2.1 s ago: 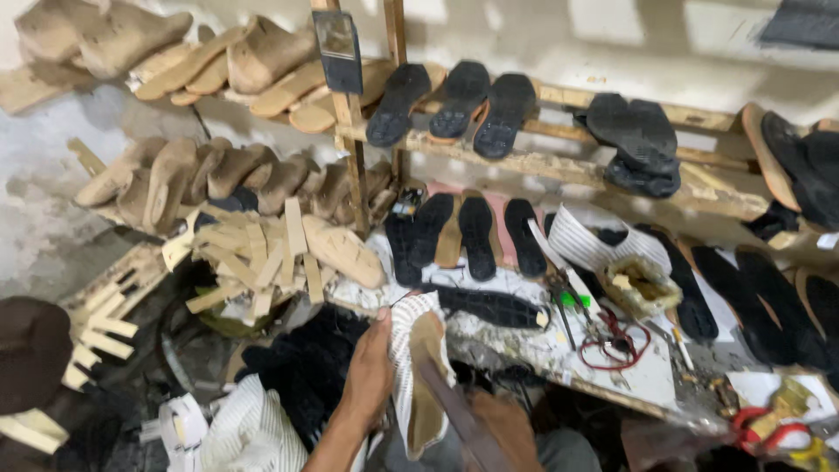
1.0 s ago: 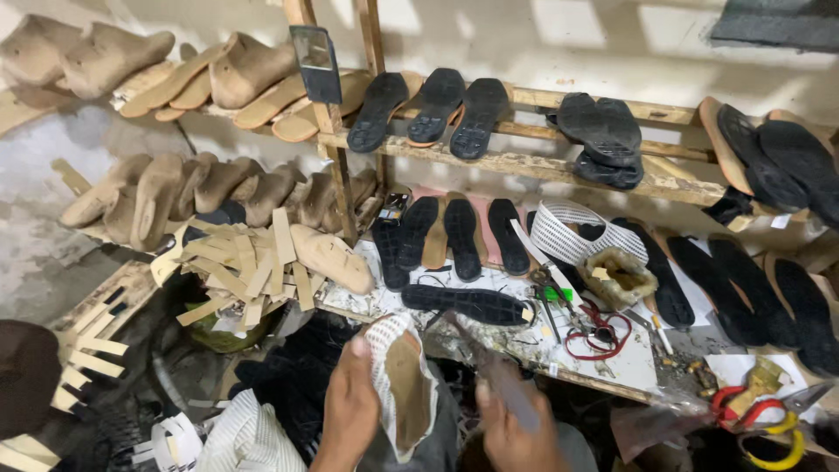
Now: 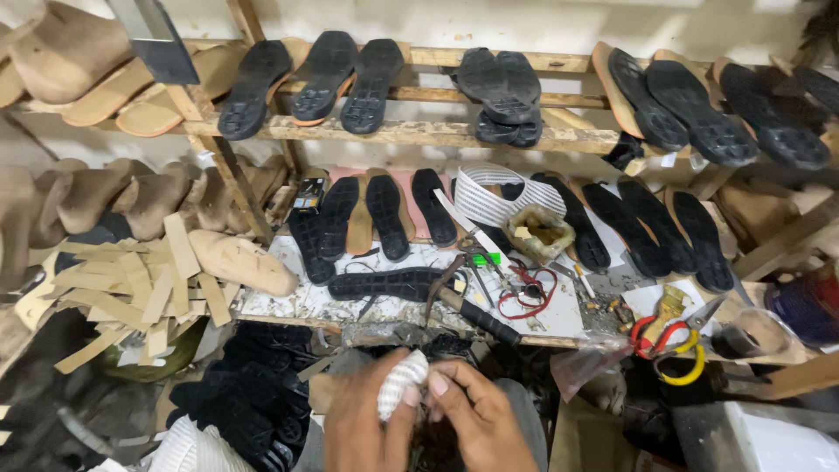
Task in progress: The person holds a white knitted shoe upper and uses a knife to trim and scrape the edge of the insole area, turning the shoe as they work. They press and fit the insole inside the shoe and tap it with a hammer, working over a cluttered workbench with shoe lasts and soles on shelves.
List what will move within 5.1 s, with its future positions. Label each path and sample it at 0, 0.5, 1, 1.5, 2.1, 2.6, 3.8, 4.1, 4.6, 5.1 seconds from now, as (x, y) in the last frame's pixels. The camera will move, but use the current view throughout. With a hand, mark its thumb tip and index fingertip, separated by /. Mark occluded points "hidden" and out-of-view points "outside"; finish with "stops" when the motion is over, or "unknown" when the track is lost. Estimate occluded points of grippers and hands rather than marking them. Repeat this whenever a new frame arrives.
white knitted shoe upper on a last: (402, 384) (364, 384) (384, 360) (388, 361) (319, 357) (312, 365) (367, 404) (341, 409) (314, 400) (325, 403)
metal lasting pincers: (524, 286) (524, 286) (524, 286) (524, 286) (469, 250) (498, 241) (386, 430) (361, 420) (322, 394) (335, 396)
left hand: (400, 383)/(389, 347) (296, 306)/(330, 299) (302, 309)/(335, 305) (323, 311)/(335, 318) (283, 304)/(297, 286) (269, 319)/(288, 299) (349, 408)/(364, 369) (330, 388)/(351, 365) (298, 372)/(323, 342) (309, 383)/(329, 344)
right hand: (440, 383)/(432, 372) (400, 378)/(396, 359) (403, 370)/(399, 355) (412, 369)/(405, 356) (463, 277)/(470, 258) (488, 252)/(498, 246) (410, 449)/(405, 403) (383, 441)/(386, 407) (352, 396)/(348, 374) (356, 412)/(368, 398)

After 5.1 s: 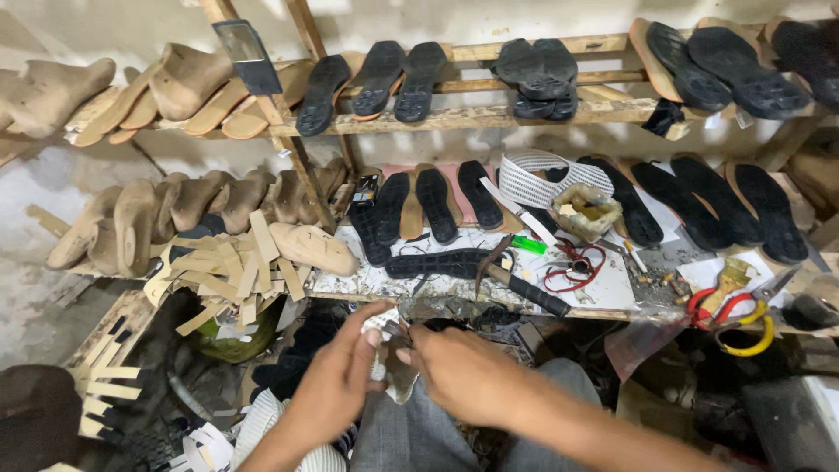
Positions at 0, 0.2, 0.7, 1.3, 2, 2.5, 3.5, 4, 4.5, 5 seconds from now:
white knitted shoe upper on a last: (391, 354) (381, 355) (387, 354) (382, 360) (382, 370) (386, 381) (404, 356) (407, 375) stops
metal lasting pincers: (400, 340) (392, 341) (397, 348) (394, 355) (394, 368) (405, 386) (392, 386) (409, 424) (397, 446) (383, 442)
left hand: (377, 334)/(392, 306) (370, 322)/(390, 307) (376, 339)/(387, 306) (376, 348)/(383, 313) (376, 358)/(388, 339) (383, 389)/(386, 352) (371, 374)/(379, 369) (394, 427)/(388, 393) (381, 432)/(376, 403) (369, 430)/(372, 405)
right hand: (417, 365)/(428, 355) (422, 367)/(415, 342) (410, 367)/(420, 360) (411, 382)/(418, 371) (406, 396)/(412, 379) (402, 409)/(413, 418) (395, 406)/(403, 400) (409, 443)/(421, 446) (402, 463)/(415, 466) (387, 461)/(385, 455)

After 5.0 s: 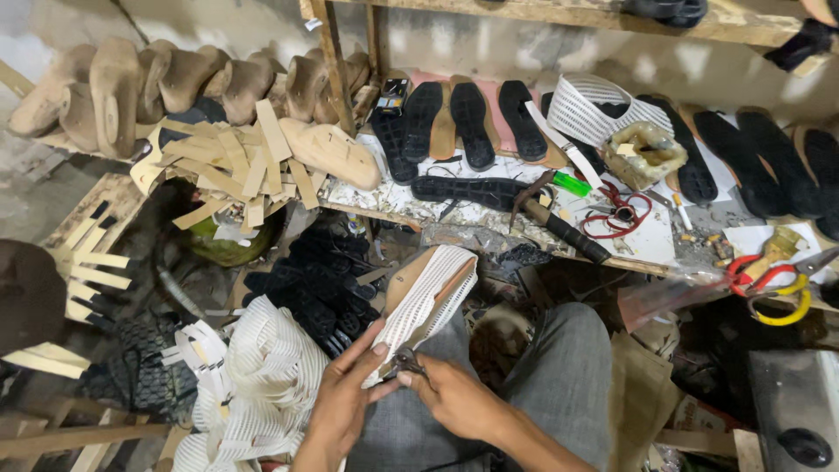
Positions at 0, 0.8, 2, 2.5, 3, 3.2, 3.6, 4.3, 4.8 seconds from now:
white knitted shoe upper on a last: (422, 302) (395, 283) (406, 267) (416, 258) (421, 265) (422, 266) (421, 271) (426, 263) (403, 278)
hammer with black grip: (553, 223) (553, 223) (541, 214) (728, 180) (471, 269) (532, 281) (521, 295) (483, 300) (461, 272)
metal lasting pincers: (405, 363) (594, 186) (606, 201) stops
left hand: (381, 348)/(383, 325) (365, 253)/(320, 222) (357, 186)/(408, 203) (367, 202)/(400, 204) (375, 210)/(388, 209) (379, 212)/(395, 212) (368, 212)/(402, 213) (372, 208)/(424, 201) (365, 224)/(374, 228)
right hand: (403, 380)/(398, 375) (590, 210)/(605, 184) (521, 234)/(526, 210) (630, 218)/(621, 196) (465, 282)/(465, 266) (483, 291)/(480, 276) (482, 297)/(480, 269) (470, 305)/(465, 275) (451, 286)/(437, 296)

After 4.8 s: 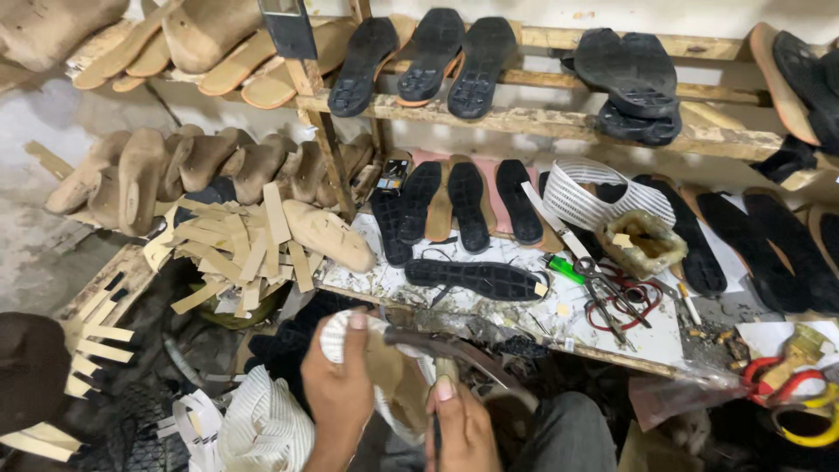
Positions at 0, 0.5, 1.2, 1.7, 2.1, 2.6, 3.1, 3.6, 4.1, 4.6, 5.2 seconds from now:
white knitted shoe upper on a last: (387, 378) (375, 380) (392, 383) (406, 381) (384, 373) (435, 384) (408, 382) (437, 395) (412, 398) (433, 378) (430, 428)
hammer with black grip: (448, 371) (437, 392) (439, 393) (500, 354) (526, 271) (534, 290) stops
left hand: (350, 322)/(361, 322) (321, 329)/(347, 329) (341, 325)/(370, 324) (370, 309)/(405, 326) (315, 294)/(346, 304) (341, 283)/(373, 276) (359, 290)/(376, 308) (347, 319)/(367, 330) (353, 334)/(369, 336) (341, 365)/(379, 363) (439, 428)/(429, 369)
right hand: (438, 384)/(427, 390) (443, 397)/(429, 395) (439, 411)/(445, 377) (495, 363)/(501, 342) (517, 295)/(524, 275) (483, 412)/(475, 395) (451, 409)/(461, 378) (501, 417)/(500, 365) (449, 426)/(454, 379) (467, 394)/(480, 324) (433, 416)/(431, 364)

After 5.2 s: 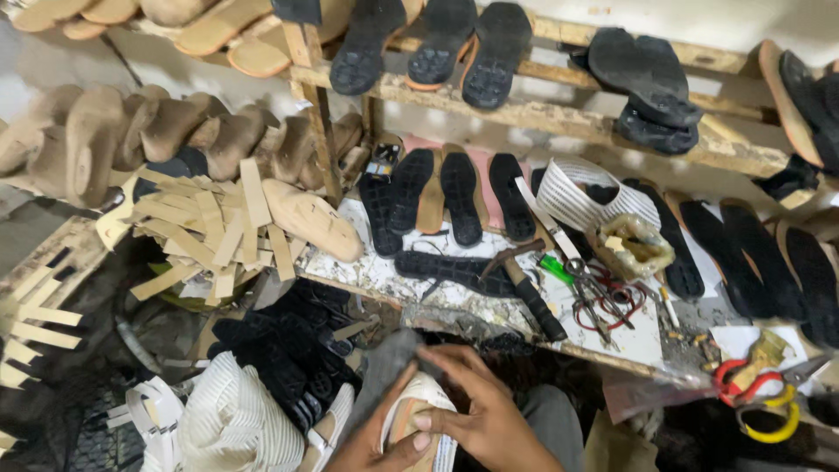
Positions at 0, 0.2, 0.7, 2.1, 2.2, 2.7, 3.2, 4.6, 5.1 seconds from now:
white knitted shoe upper on a last: (417, 426) (423, 445) (403, 405) (371, 394) (384, 395) (387, 374) (361, 395) (382, 390) (389, 394)
metal lasting pincers: (593, 294) (593, 294) (593, 294) (470, 343) (420, 381) (397, 385) (381, 385) (377, 438) (383, 441)
left hand: (427, 427)/(414, 365) (428, 434)/(418, 381) (403, 404)/(396, 370) (366, 381)/(364, 365) (374, 386)/(366, 362) (374, 401)/(367, 364) (358, 367)/(356, 343) (355, 419)/(359, 387) (363, 423)/(361, 382)
right hand: (422, 416)/(420, 361) (428, 421)/(422, 389) (436, 360)/(436, 341) (481, 364)/(485, 352) (431, 402)/(444, 397) (412, 408)/(424, 401) (397, 406)/(404, 404) (403, 464)/(404, 428) (415, 461)/(408, 445)

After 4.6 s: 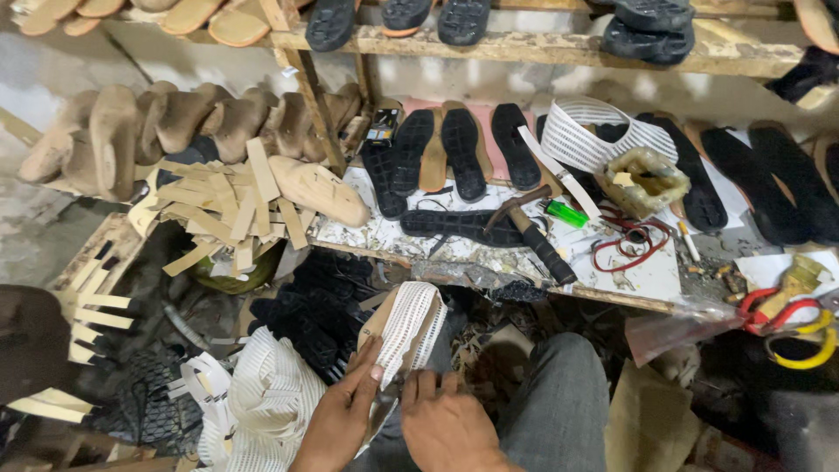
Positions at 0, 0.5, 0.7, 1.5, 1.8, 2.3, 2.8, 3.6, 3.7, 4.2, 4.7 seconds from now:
white knitted shoe upper on a last: (400, 344) (406, 345) (408, 343) (404, 350) (411, 340) (397, 357) (410, 339) (396, 362) (404, 353) (410, 343) (405, 341)
metal lasting pincers: (397, 385) (404, 388) (412, 380) (404, 380) (419, 373) (408, 370) (547, 268) (593, 243) stops
left hand: (376, 370)/(379, 342) (383, 372)/(378, 336) (387, 380)/(377, 336) (390, 360)/(388, 332) (392, 372)/(379, 330) (387, 351)/(385, 328) (393, 355)/(382, 311) (369, 370)/(379, 344) (382, 377)/(386, 345) (393, 383)/(390, 346) (393, 380)/(390, 343)
right hand: (424, 408)/(424, 376) (436, 406)/(430, 392) (424, 408)/(432, 410) (437, 403)/(426, 379) (423, 396)/(436, 406) (404, 388)/(417, 410) (527, 287)/(541, 277) (485, 297)/(485, 290) (438, 370)/(436, 366) (409, 415)/(415, 394) (404, 399)/(401, 397)

